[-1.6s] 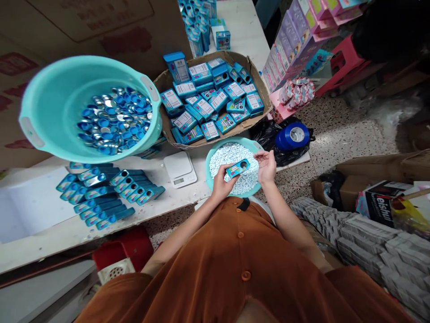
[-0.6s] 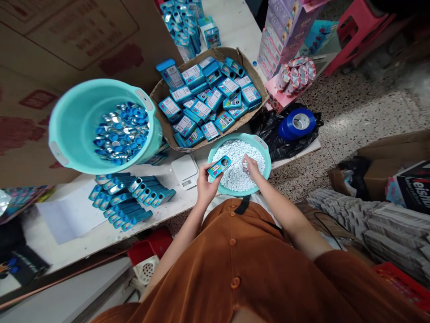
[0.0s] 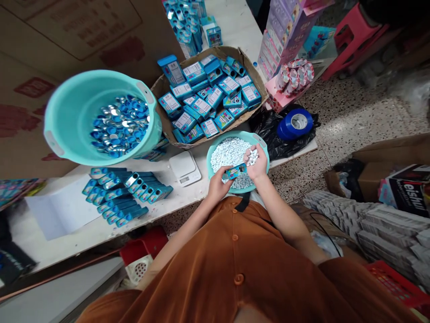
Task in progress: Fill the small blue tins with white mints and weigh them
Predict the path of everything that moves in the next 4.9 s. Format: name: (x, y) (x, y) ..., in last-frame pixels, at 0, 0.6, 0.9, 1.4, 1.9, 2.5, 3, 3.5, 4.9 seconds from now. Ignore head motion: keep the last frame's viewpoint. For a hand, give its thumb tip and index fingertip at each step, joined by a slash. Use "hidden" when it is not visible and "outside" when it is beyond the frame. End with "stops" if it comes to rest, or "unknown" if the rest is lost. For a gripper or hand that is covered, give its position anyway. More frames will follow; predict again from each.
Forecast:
small blue mint tin: (235, 172) (237, 171) (240, 168) (240, 168) (241, 165) (245, 163) (246, 164) (246, 162) (176, 165)
left hand: (233, 178)/(233, 168) (237, 177)/(237, 168) (239, 176)/(236, 167) (239, 175)/(238, 165) (240, 172)/(240, 162) (243, 171)/(241, 161) (246, 170)/(243, 161) (245, 169)/(241, 161) (180, 178)/(161, 174)
right hand: (259, 141)/(253, 151) (256, 145)/(251, 159) (257, 145)/(250, 157) (260, 144)/(252, 158) (263, 143)/(250, 153) (265, 140)/(252, 150) (266, 139)/(253, 145) (269, 140)/(256, 143) (258, 161)/(255, 166)

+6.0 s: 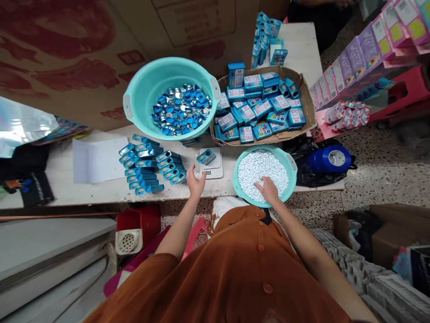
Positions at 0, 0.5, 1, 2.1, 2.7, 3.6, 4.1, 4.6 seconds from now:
handful of white mints: hidden (271, 181) (236, 177) (214, 150) (208, 149) (212, 149) (221, 156) (213, 149)
left hand: (205, 172)/(196, 166) (205, 184)/(200, 177) (171, 200)/(172, 195) (148, 185)/(153, 182) (147, 180)/(151, 178) (147, 178)/(152, 176) (150, 176)/(155, 175) (150, 177)/(155, 175)
right hand: (255, 184)/(259, 180) (274, 171)/(271, 177) (241, 169)/(239, 173) (223, 141)/(216, 147) (216, 140)/(210, 146) (223, 143)/(216, 151) (230, 151)/(223, 154) (223, 142)/(214, 145)

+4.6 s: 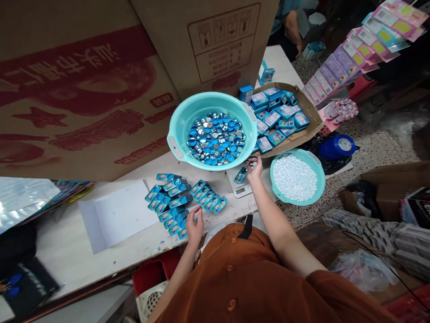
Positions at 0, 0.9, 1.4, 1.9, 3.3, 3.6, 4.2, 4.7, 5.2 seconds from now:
left hand: (201, 211)/(201, 208) (198, 211)/(199, 208) (201, 209)/(202, 205) (228, 196)/(225, 192) (241, 177)/(239, 173) (230, 199)/(229, 196) (224, 199)/(222, 195) (223, 198)/(223, 195) (231, 184)/(230, 182)
right hand: (259, 156)/(253, 161) (253, 158)/(245, 164) (281, 169)/(272, 172) (279, 183)/(280, 179) unknown

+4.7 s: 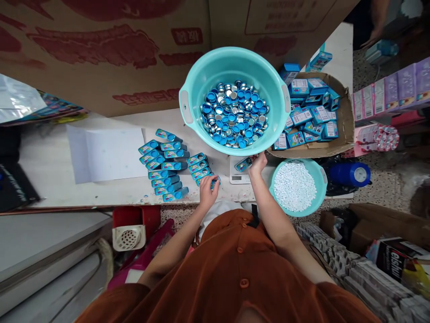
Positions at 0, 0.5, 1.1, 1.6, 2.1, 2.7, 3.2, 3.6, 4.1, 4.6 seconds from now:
left hand: (218, 182)/(219, 178) (231, 171)/(231, 168) (220, 177)/(220, 174) (228, 175)/(228, 172) (242, 168)/(244, 166) (247, 164)/(248, 159) (225, 177)/(224, 174) (223, 177)/(222, 173) stops
right hand: (264, 147)/(259, 156) (260, 153)/(255, 159) (252, 164)/(249, 160) (285, 176)/(287, 172) (282, 183)/(282, 180) (285, 183)/(285, 182) (282, 175)/(279, 173) (250, 159)/(249, 157) (250, 160)/(248, 158) (259, 161)/(257, 159)

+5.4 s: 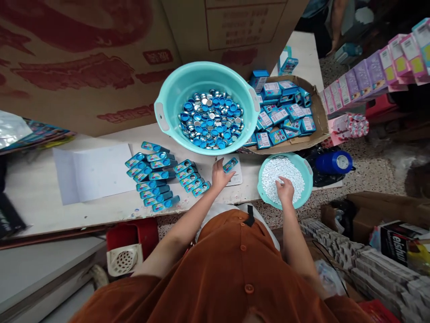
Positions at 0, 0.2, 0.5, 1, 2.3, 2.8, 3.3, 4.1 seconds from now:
small blue mint tin: (230, 165) (229, 164) (230, 165) (264, 180) (264, 178) (232, 163) stops
left hand: (233, 171)/(224, 159) (232, 168)/(227, 161) (231, 169)/(227, 163) (263, 184)/(266, 173) (267, 184)/(265, 174) (233, 167)/(228, 161) (223, 182)/(216, 174) (220, 177)/(217, 173)
right hand: (277, 181)/(278, 178) (278, 185)/(279, 180) (279, 189)/(279, 185) (284, 186)/(283, 182) (291, 194)/(289, 191) stops

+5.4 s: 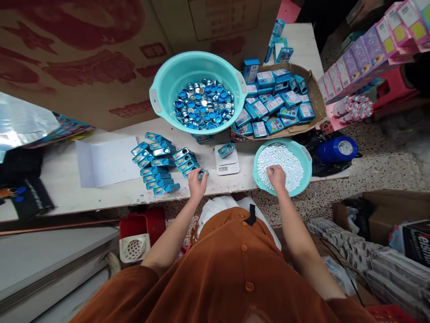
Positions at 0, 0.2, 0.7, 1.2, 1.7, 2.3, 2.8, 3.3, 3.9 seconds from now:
left hand: (206, 173)/(205, 169) (203, 175)/(203, 171) (195, 189)/(195, 184) (193, 175)/(192, 172) (194, 177)/(193, 174) (188, 182)/(188, 179) (186, 190)/(185, 186) (185, 186)/(185, 182) (178, 194)/(178, 189)
right hand: (269, 168)/(267, 170) (251, 157)/(250, 158) (234, 149)/(234, 146) (264, 167)/(264, 164) (262, 166)/(263, 166) (233, 142)/(232, 141) (245, 159)/(246, 155) (262, 172)/(263, 169) (261, 171)/(262, 171)

